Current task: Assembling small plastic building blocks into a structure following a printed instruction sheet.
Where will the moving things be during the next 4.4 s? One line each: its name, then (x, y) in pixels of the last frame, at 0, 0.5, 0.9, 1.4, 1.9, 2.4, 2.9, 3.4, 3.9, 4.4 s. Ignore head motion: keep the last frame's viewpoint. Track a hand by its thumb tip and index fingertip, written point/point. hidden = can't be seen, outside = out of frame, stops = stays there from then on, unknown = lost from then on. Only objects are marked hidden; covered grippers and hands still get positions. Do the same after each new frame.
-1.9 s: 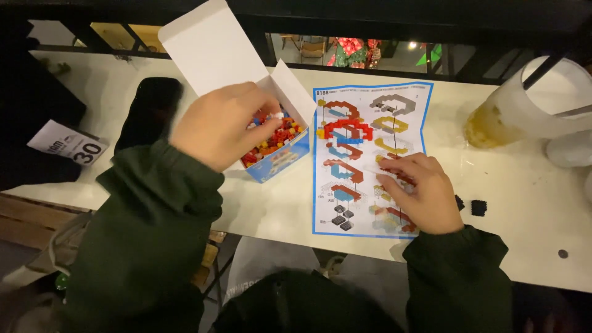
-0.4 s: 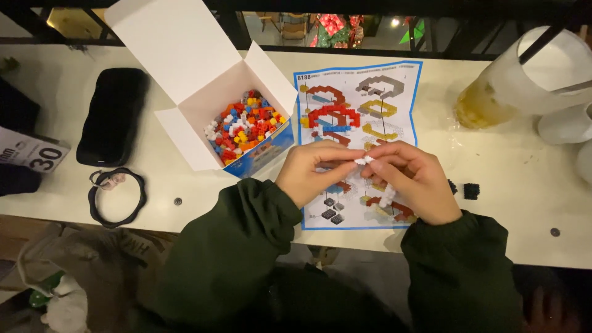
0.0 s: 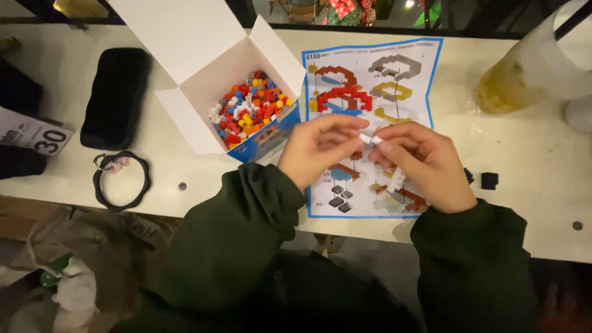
small white brick: (364, 138) (367, 143) (368, 143) (367, 142) (367, 147) (367, 149) (366, 149) (366, 151) (362, 144) (365, 146)
left hand: (362, 146)/(366, 122) (364, 146)/(370, 131) (365, 147)/(370, 130) (363, 147)/(366, 126) (365, 152)/(365, 129) (368, 153)/(366, 132) (367, 152)/(366, 132) (366, 157)/(363, 137) (364, 150)/(355, 135) (365, 150)/(358, 139)
right hand: (383, 147)/(374, 135) (384, 146)/(374, 134) (383, 146)/(373, 136) (383, 147)/(372, 136) (376, 154)/(374, 142) (374, 153)/(375, 144) (374, 153)/(372, 144) (375, 155)/(376, 147) (368, 145)/(367, 140) (372, 147)/(369, 142)

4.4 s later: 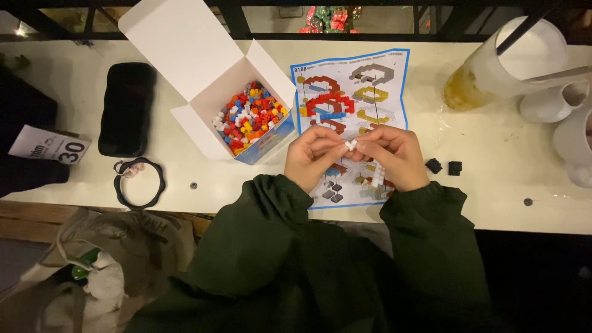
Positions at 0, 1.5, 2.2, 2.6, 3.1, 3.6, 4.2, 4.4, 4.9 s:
white block assembly: (377, 172) (379, 173) (379, 171) (377, 171) (375, 171) (374, 172) (367, 171) (364, 160) (372, 149)
right hand: (355, 146)/(352, 142) (355, 144)/(354, 141) (356, 143)/(353, 139) (356, 144)/(354, 138) (354, 144)/(352, 139) (353, 144)/(352, 138) (352, 146)/(353, 140) (351, 148)/(353, 141) (371, 133)/(357, 124)

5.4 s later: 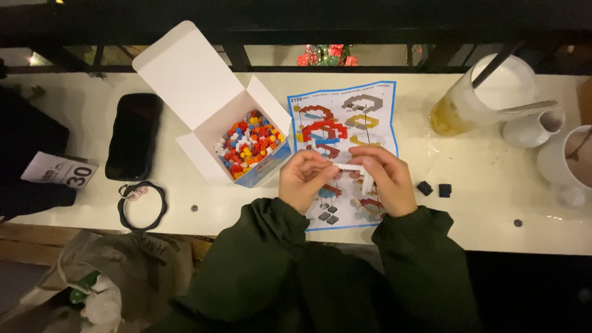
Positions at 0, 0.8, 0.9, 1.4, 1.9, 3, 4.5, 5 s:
white block assembly: (359, 172) (349, 164) (346, 165) (353, 168) stops
left hand: (339, 170)/(328, 162) (320, 165)/(318, 155) (321, 168)/(318, 160) (356, 222)/(358, 171) (381, 237)/(364, 174) (307, 205)/(311, 178) (309, 199)/(312, 182) (309, 198)/(315, 182)
right hand: (364, 156)/(351, 148) (355, 167)/(359, 159) (351, 168)/(351, 162) (424, 181)/(416, 154) (462, 197)/(454, 176) (364, 183)/(369, 167) (359, 183)/(366, 169) (359, 183)/(366, 170)

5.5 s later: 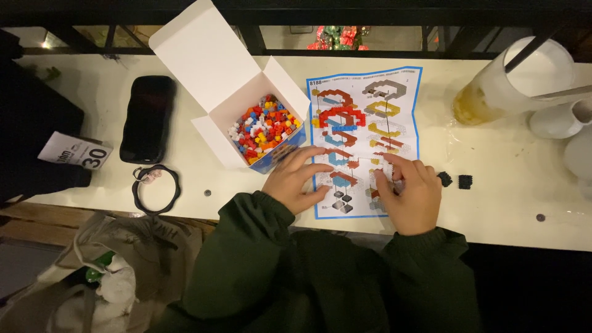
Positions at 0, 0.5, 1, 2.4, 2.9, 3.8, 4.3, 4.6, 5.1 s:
small white brick: hidden hidden hidden hidden hidden (274, 125) (269, 115) (260, 106) (298, 153)
left hand: (327, 186)/(332, 170) (326, 187)/(328, 172) (326, 188)/(326, 172) (262, 128)/(255, 131) (266, 132)/(267, 123) (273, 131)/(272, 127) (270, 124)/(266, 120) (267, 113)/(259, 102) (330, 190)/(326, 187)

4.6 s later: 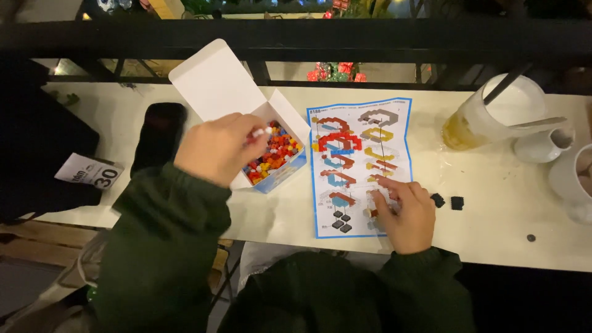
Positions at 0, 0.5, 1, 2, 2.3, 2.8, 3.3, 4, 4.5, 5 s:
small white brick: (264, 131) (298, 174) (325, 208) (350, 192) (348, 202) hidden hidden hidden (363, 203) (361, 203)
left hand: (270, 138)/(262, 128) (327, 210)/(324, 207) (331, 207)/(331, 202) (344, 202)/(343, 192) (347, 206)/(348, 198) (321, 192)/(324, 182) (319, 194)/(325, 178) (338, 189)/(352, 188) (358, 202)/(357, 197) (356, 202)/(356, 198)
right hand: (376, 192)/(381, 180) (374, 191)/(382, 182) (375, 193)/(380, 180) (353, 201)/(360, 191) (353, 206)/(359, 203) (359, 207)/(357, 203) (349, 206)/(356, 199) (374, 204)/(378, 196) (364, 208)/(369, 199) (363, 206)/(367, 198)

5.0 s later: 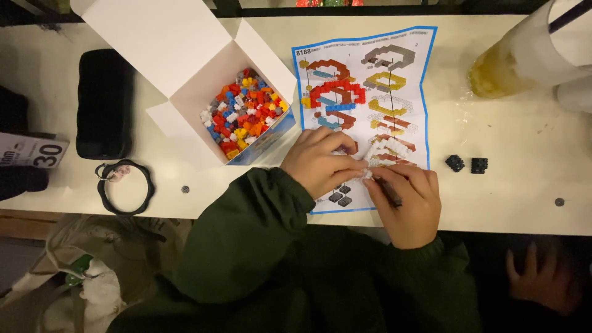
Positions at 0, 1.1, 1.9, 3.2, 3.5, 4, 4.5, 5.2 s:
white block assembly: (381, 150) (381, 149) (381, 148) (381, 148) (381, 148) (381, 148) (381, 147) (394, 153)
right hand: (368, 177)/(374, 168) (369, 178)/(376, 169) (370, 175)/(376, 166) (369, 176)/(375, 165) (369, 176)/(375, 166) (370, 176)/(375, 166) (371, 175)/(377, 165) (374, 175)/(382, 179)

